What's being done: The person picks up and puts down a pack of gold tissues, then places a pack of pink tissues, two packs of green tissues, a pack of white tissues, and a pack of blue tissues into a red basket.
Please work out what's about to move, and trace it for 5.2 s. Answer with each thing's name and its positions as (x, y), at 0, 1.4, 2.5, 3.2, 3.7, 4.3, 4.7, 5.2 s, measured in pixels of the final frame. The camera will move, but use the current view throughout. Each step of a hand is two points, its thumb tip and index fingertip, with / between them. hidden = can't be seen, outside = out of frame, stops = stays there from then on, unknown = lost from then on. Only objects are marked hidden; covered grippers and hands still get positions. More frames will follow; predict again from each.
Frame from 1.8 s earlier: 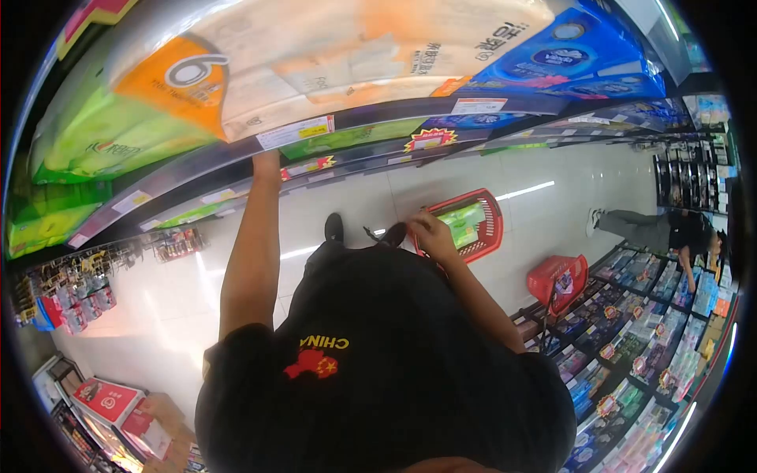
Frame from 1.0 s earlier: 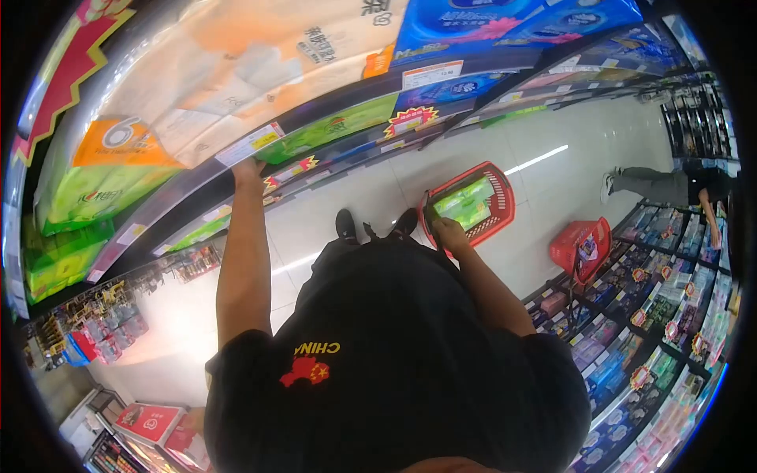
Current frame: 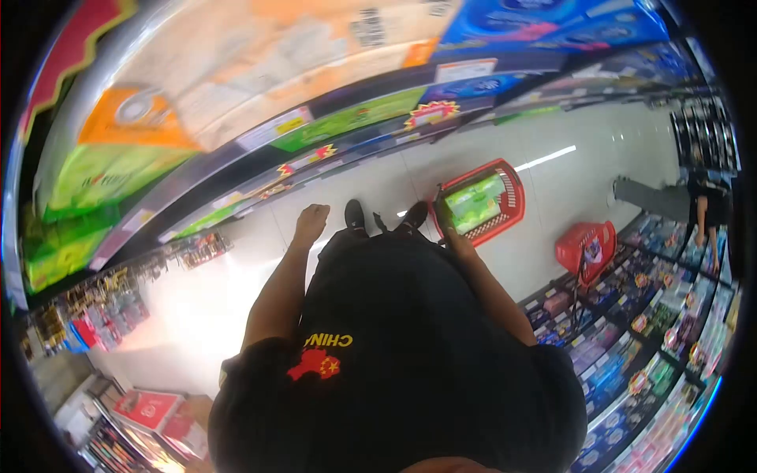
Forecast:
red shopping basket: (479, 203) (468, 224) (379, 252) (387, 246) (397, 237) stops
green tissue pack with white oval label: (473, 197) (466, 215) (378, 242) (384, 233) (393, 225) stops
green tissue pack with gold corner label: (481, 213) (472, 231) (387, 259) (389, 253) (401, 244) stops
left hand: (326, 207)/(325, 212) (302, 281)/(298, 281) (199, 217)/(188, 202) (223, 216)/(209, 190) (223, 215)/(210, 190) (216, 213)/(207, 192) (217, 215)/(209, 191) (224, 215)/(211, 191)
right hand: (448, 230)/(443, 241) (417, 263)/(413, 271) (328, 296)/(330, 300) (340, 297)/(335, 305) (373, 271)/(370, 276) (395, 238)/(396, 242) (395, 226)/(391, 229) (398, 235)/(391, 236)

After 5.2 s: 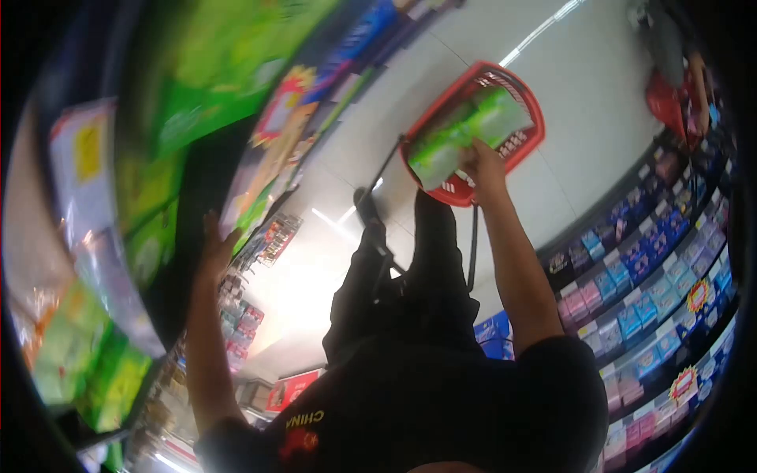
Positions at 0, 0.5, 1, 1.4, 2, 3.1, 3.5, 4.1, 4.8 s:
green tissue pack with white oval label: (467, 137) (222, 421) (196, 358) (202, 333) (181, 328) (179, 283) (177, 300) (185, 285) (180, 278)
left hand: (238, 230)/(212, 212) (224, 255)/(202, 236) (196, 312)/(195, 303) (182, 310)/(181, 295) (179, 321)/(176, 310) (163, 316)/(165, 299) (174, 340)/(173, 329) (210, 331)/(208, 313) (220, 320)/(213, 302)
right hand: (477, 140)/(468, 145) (259, 459)/(263, 427) (228, 434)/(237, 430) (229, 384)/(234, 385) (190, 375)/(183, 366) (176, 247)/(170, 227) (169, 257)/(166, 235) (172, 271)/(170, 255) (420, 243)/(429, 242)

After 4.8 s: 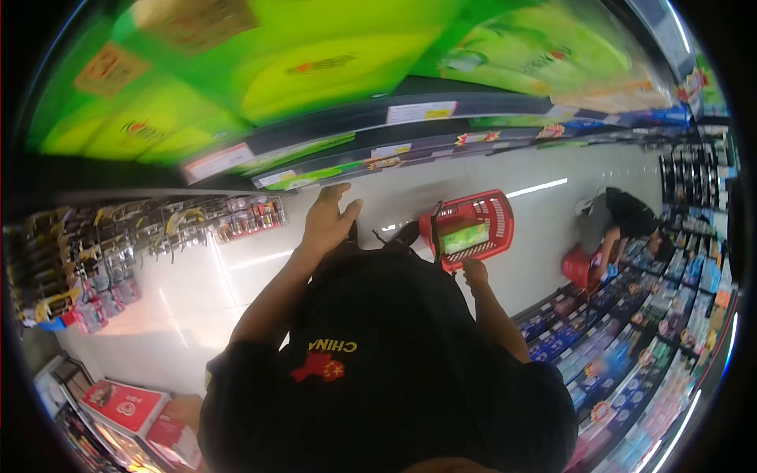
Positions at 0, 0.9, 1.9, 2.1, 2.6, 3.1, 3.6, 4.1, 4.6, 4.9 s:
red shopping basket: (470, 229) (487, 228) stops
green tissue pack with gold corner label: (465, 238) (481, 237) (464, 237) (464, 237) (464, 237) (468, 231) (471, 228) (529, 217) (519, 201) (499, 193)
left hand: (359, 204)/(347, 187) (389, 170)/(383, 147) (431, 150)/(421, 117) (430, 151)/(422, 118) (426, 150)/(424, 121) (422, 151)/(419, 121) (427, 153)/(423, 120) (437, 155)/(420, 118) (451, 178)/(457, 191) (435, 169)/(450, 178)
right hand: (461, 260)/(461, 263) (463, 259)/(459, 260) (471, 249)/(466, 252) (475, 247)/(473, 246) (473, 241)/(472, 243) (475, 235)/(472, 240) (469, 231)/(466, 231) (529, 221)/(524, 223) (554, 243)/(537, 248) (516, 259)/(503, 272)

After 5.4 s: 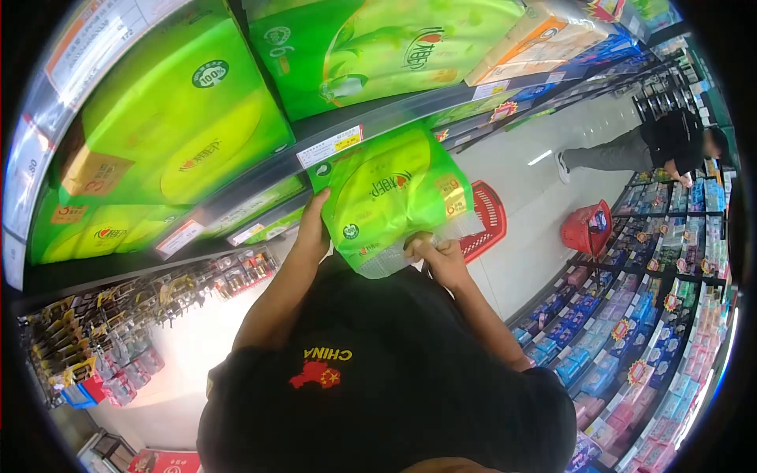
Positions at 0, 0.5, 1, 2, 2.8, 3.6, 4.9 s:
red shopping basket: (475, 221) (475, 221) (475, 221) (463, 225) (464, 224) (462, 228) (460, 238)
green tissue pack with gold corner label: (393, 195) (387, 166) (377, 153) (372, 161) stops
left hand: (327, 191)/(341, 185) (308, 174)/(325, 169) (307, 173)/(325, 175) (330, 182)/(329, 182) (331, 201)/(336, 198) (330, 258)/(330, 264) (335, 280)/(334, 279)
right hand: (416, 243)/(412, 252) (411, 181)/(410, 198) (389, 146)/(380, 143) (436, 264)/(437, 266) (429, 249)/(430, 257) (426, 267)/(429, 270) (431, 275)/(431, 292)

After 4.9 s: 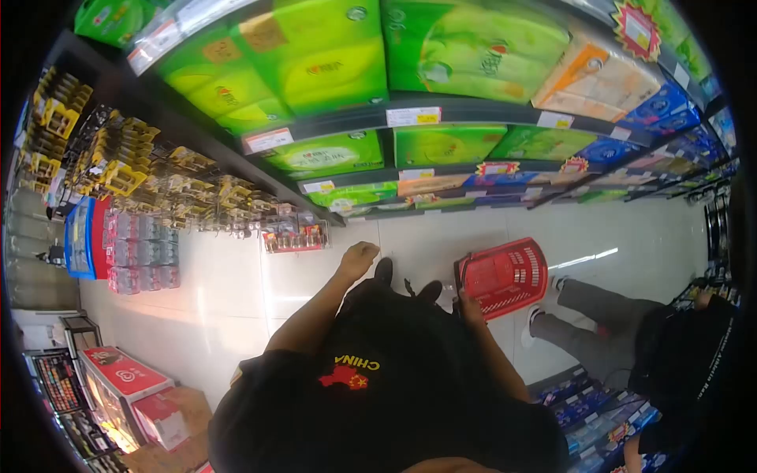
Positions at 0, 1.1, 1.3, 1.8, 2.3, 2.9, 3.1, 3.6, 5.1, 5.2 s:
small green and yellow tissue pack: (322, 57) (309, 48) (312, 44) (338, 121) (337, 170) (426, 187) (459, 192) (502, 195) (521, 272) (522, 273)
left hand: (376, 249)/(375, 251) (277, 53)/(241, 10) (268, 70)/(235, 27) (237, 169)/(245, 138) (287, 196)/(300, 166) (377, 202)/(380, 140) (418, 205)/(418, 140) (477, 216)/(472, 142) (404, 86)/(399, 84) (407, 85)/(398, 87)
right hand: (463, 288)/(457, 306) (454, 228)/(452, 229) (439, 176)/(431, 176) (404, 135)/(380, 129) (371, 210)/(391, 161) (425, 275)/(453, 225) (456, 279)/(471, 232) (476, 271)/(474, 247) (532, 282)/(523, 289) (531, 284)/(522, 289)

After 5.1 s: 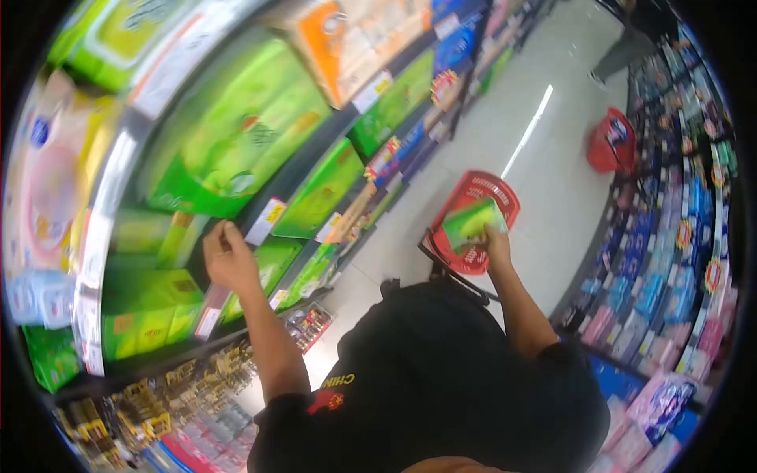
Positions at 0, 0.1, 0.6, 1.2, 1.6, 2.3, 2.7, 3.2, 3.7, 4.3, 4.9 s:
small green and yellow tissue pack: (472, 225) (475, 223) (482, 230) (471, 239) (468, 226) (465, 235) (462, 238) (454, 242) (361, 278) (361, 278) hidden
large light green tissue pack: (237, 130) (237, 130) (237, 130) (237, 130) (237, 130) (237, 130) (237, 130) (242, 131) (256, 156) (291, 171) (390, 203)
left hand: (228, 225)/(225, 224) (231, 219)/(229, 223) (243, 214)/(237, 220) (240, 213)/(231, 225) (230, 227)/(222, 233) (230, 218)/(213, 218) (162, 188)/(127, 194) (154, 189)/(150, 181) (201, 256)/(190, 240) (180, 285)/(173, 249) (205, 228)/(224, 204)
right hand: (488, 225)/(485, 238) (490, 225)/(486, 237) (485, 232)/(479, 241) (469, 242)/(470, 247) (461, 237)/(461, 237) (472, 244)/(473, 241) (462, 256)/(462, 252) (451, 219)/(448, 222) (293, 192)/(267, 174) (319, 184)/(309, 230) (480, 198)/(451, 239)

